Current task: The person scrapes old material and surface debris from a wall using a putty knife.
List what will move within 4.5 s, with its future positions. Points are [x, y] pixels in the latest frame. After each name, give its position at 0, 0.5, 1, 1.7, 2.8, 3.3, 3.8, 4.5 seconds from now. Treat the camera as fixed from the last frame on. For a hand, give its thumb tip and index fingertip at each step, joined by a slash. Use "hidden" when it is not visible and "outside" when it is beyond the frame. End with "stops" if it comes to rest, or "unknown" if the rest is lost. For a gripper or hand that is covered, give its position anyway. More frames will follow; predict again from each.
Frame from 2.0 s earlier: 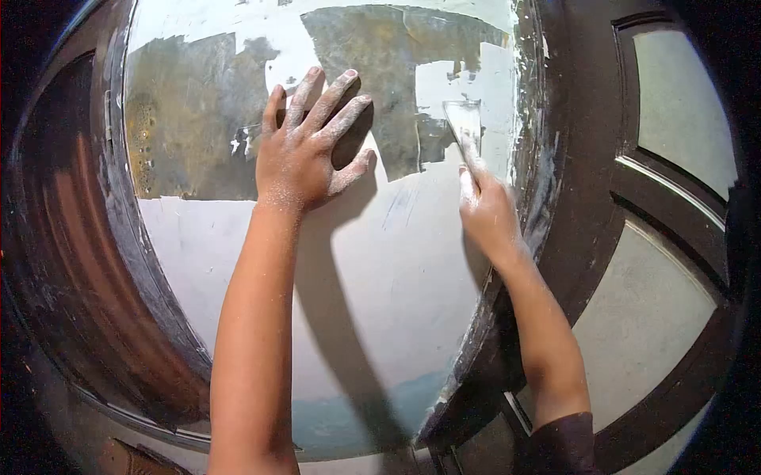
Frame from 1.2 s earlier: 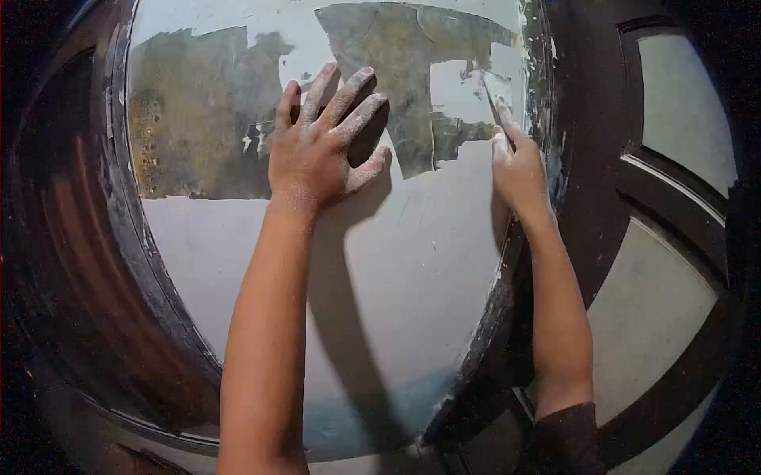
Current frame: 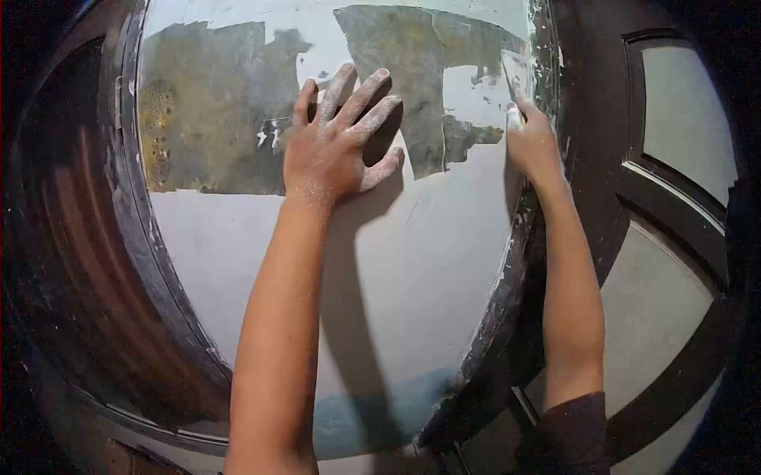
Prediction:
putty knife with yellow handle: [516, 83] [510, 127] [496, 148] [475, 141] [470, 126] [475, 133] [508, 109] [513, 97]
left hand: [393, 146]/[394, 100] [395, 148]/[393, 101] [393, 147]/[393, 100] [392, 146]/[393, 101] [391, 141]/[392, 100] [393, 145]/[387, 97] [386, 149]/[383, 98] [380, 136]/[383, 98]
right hand: [509, 107]/[511, 99] [500, 159]/[500, 150] [487, 180]/[492, 158] [466, 176]/[470, 151] [461, 165]/[469, 130] [469, 170]/[473, 140] [499, 147]/[501, 122] [513, 126]/[516, 111]

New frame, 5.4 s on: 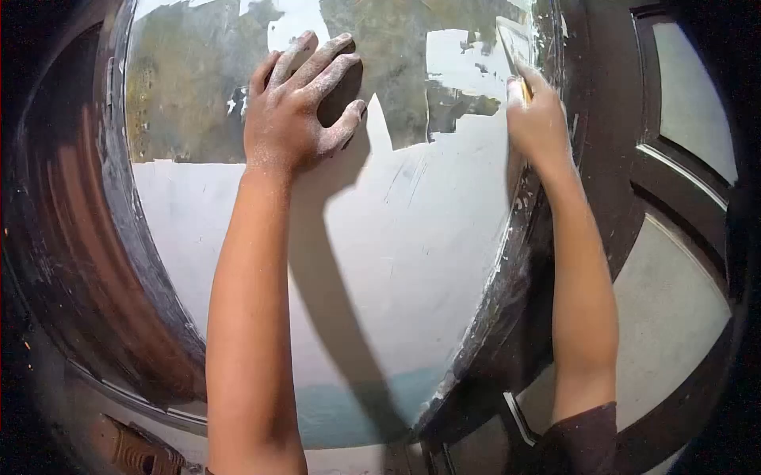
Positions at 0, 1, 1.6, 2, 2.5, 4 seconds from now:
putty knife with yellow handle: [515, 52] [492, 120] [478, 109] [464, 107] [459, 105] [455, 114]
right hand: [513, 80]/[517, 62] [477, 164]/[489, 124] [463, 159]/[476, 119] [454, 154]/[462, 118] [447, 156]/[456, 122] [445, 162]/[453, 125]

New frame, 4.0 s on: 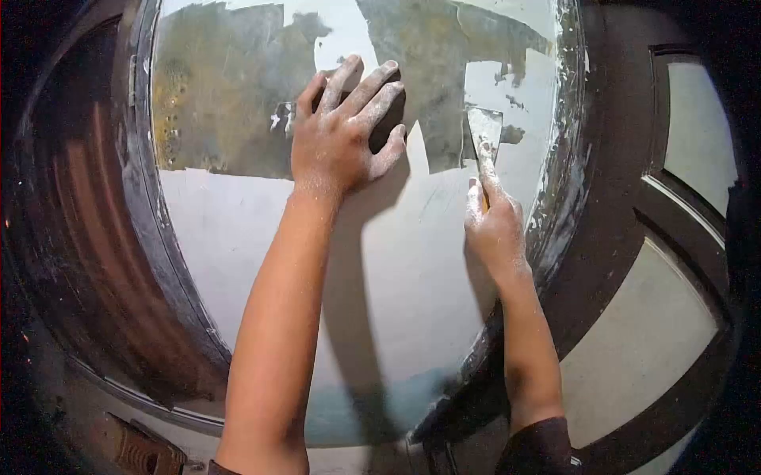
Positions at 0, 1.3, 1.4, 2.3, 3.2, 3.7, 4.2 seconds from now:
putty knife with yellow handle: [485, 141] [492, 108] [490, 124] [498, 123] [488, 107] [491, 138] [523, 135]
right hand: [473, 186]/[482, 151] [486, 148]/[490, 129] [480, 166]/[486, 138] [492, 161]/[497, 129] [479, 152]/[487, 112] [483, 177]/[491, 138] [516, 169]/[519, 142]

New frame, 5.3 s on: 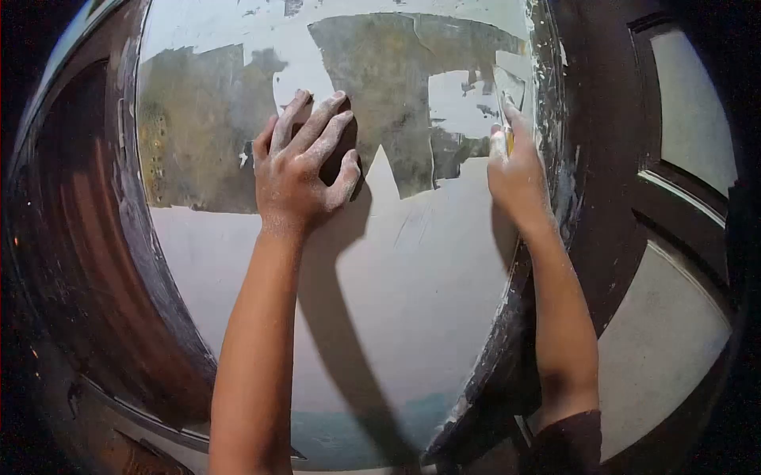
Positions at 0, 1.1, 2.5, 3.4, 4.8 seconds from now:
putty knife with yellow handle: [509, 100] [507, 121] [455, 139] [458, 113] [447, 119]
right hand: [497, 129]/[507, 103] [499, 156]/[506, 132] [450, 196]/[455, 138] [452, 170]/[458, 120] [433, 180]/[443, 142]

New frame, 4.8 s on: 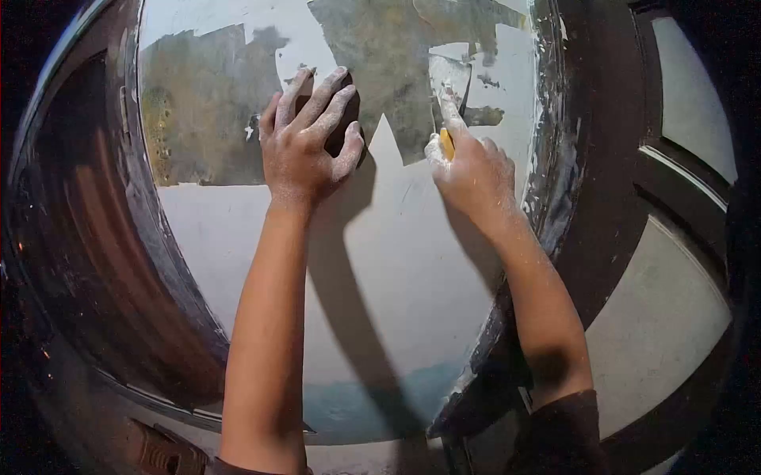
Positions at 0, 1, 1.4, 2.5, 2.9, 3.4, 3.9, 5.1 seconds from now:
putty knife with yellow handle: [448, 89] [451, 107] [449, 110] [460, 88] [465, 79] [463, 87] [465, 110] [485, 120]
right hand: [436, 148]/[445, 111] [439, 164]/[446, 121] [442, 165]/[449, 125] [450, 142]/[461, 93] [449, 131]/[463, 90] [451, 143]/[463, 89] [451, 171]/[464, 118] [466, 173]/[478, 138]

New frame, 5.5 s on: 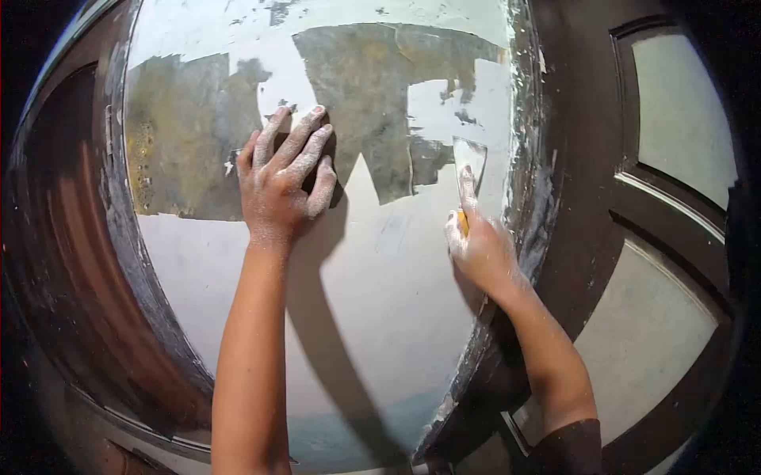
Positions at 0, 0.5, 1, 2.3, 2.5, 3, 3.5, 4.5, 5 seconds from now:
putty knife with yellow handle: [468, 172] [485, 153] [482, 169] [490, 136] [492, 117] [494, 94] [494, 104] [492, 124] [493, 113]
right hand: [453, 223]/[466, 176] [478, 201]/[481, 179] [475, 216]/[476, 187] [487, 171]/[490, 140] [487, 149]/[488, 137] [493, 131]/[494, 107] [486, 136]/[488, 125] [485, 154]/[491, 128] [488, 146]/[489, 128]

